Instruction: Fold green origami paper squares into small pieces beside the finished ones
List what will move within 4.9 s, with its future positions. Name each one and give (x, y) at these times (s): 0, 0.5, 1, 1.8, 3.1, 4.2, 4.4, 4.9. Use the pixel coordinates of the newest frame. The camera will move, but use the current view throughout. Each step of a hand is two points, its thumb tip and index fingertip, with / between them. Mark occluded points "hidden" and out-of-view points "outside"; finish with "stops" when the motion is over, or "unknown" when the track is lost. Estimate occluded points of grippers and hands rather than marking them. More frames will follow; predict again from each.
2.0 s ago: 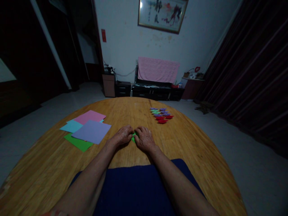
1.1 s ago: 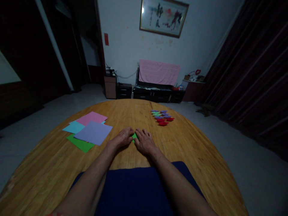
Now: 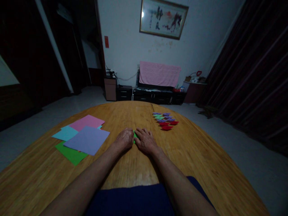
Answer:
folded green origami paper: (135, 137) (135, 137) (133, 137) (132, 137) (134, 134) stops
left hand: (132, 137)/(132, 139) (132, 137)/(134, 139) (129, 134)/(133, 134) (130, 140)/(132, 137) (128, 133)/(130, 133) (136, 135)/(132, 123) (136, 135)/(135, 126) (133, 131)/(131, 134)
right hand: (135, 138)/(134, 132) (141, 138)/(136, 137) (140, 140)/(133, 134) (137, 139)/(132, 136) (141, 131)/(137, 127) (134, 132)/(134, 132) (135, 129)/(134, 131) (135, 129)/(134, 132)

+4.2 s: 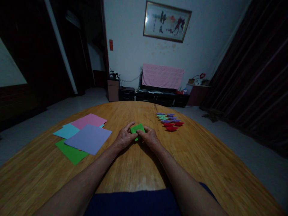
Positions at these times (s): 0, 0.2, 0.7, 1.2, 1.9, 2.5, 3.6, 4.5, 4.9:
folded green origami paper: (138, 131) (137, 131) (137, 132) (138, 133) (136, 136) (135, 136) (134, 136) (135, 142) (135, 142)
left hand: (139, 134)/(135, 123) (139, 135)/(138, 125) (136, 131)/(134, 134) (134, 129)/(134, 135) (136, 131)/(134, 135) (135, 130)/(132, 134) (133, 131)/(132, 132) (132, 143)/(132, 143) (131, 142)/(133, 144)
right hand: (137, 131)/(137, 131) (138, 129)/(137, 131) (139, 128)/(138, 132) (139, 128)/(138, 132) (139, 128)/(139, 134) (138, 131)/(140, 137) (138, 139)/(134, 133) (140, 145)/(134, 143) (140, 143)/(137, 143)

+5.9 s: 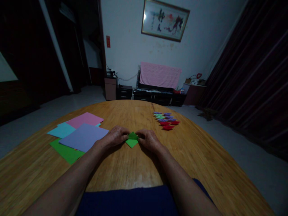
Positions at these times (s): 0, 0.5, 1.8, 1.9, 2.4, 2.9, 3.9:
left hand: (127, 137)/(131, 139) (128, 137)/(132, 136) (125, 139)/(127, 140) (125, 138)/(127, 138) (131, 135)/(130, 136) (130, 131)/(127, 136) (132, 131)/(131, 132)
right hand: (140, 139)/(134, 135) (136, 135)/(134, 139) (134, 138)/(134, 137) (134, 138)/(135, 136) (132, 134)/(132, 133) stops

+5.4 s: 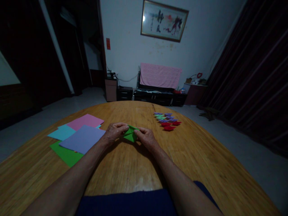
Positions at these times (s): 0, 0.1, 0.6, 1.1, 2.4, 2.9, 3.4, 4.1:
folded green origami paper: (130, 134) (131, 134) (130, 134) (130, 134) (131, 133) (132, 136) (136, 129) (135, 130)
left hand: (130, 128)/(129, 129) (130, 128)/(129, 128) (129, 128)/(129, 129) (129, 128)/(129, 129) (130, 128)/(129, 127) (132, 129)/(132, 128) stops

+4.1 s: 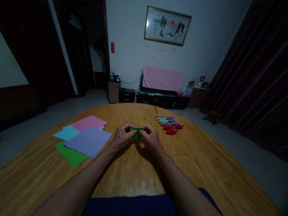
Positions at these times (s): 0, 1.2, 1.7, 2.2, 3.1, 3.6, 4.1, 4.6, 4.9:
folded green origami paper: (137, 133) (136, 138) (136, 140) (135, 139) (135, 137) (135, 137) (134, 135) stops
left hand: (137, 132)/(135, 131) (136, 133)/(135, 133) (137, 133)/(136, 134) (136, 132)/(135, 133) (135, 130)/(132, 132) (136, 134)/(135, 126) (132, 129)/(132, 124) (135, 131)/(135, 126) (135, 132)/(134, 125)
right hand: (139, 131)/(141, 131) (137, 133)/(137, 134) (137, 133)/(136, 134) (137, 134)/(137, 135) (136, 136)/(137, 131) (135, 137)/(137, 130) (137, 135)/(138, 131) (137, 135)/(138, 134) (136, 136)/(137, 132)

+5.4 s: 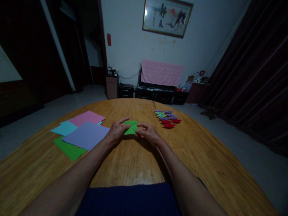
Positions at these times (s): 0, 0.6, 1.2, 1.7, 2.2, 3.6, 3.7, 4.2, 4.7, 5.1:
folded green origami paper: (131, 127) (134, 124) (137, 134) (136, 133) (136, 133) (138, 133) stops
left hand: (132, 125)/(130, 117) (134, 127)/(135, 126) (131, 137)/(134, 136) (133, 133)/(130, 138) (133, 132)/(129, 137) (136, 133)/(137, 135) stops
right hand: (135, 131)/(137, 126) (138, 127)/(139, 126) (144, 137)/(140, 136) (140, 131)/(139, 134) (140, 131)/(139, 134) (140, 131)/(138, 132) (140, 130)/(138, 132) (143, 129)/(139, 131) (146, 133)/(145, 137) (146, 134)/(144, 136)

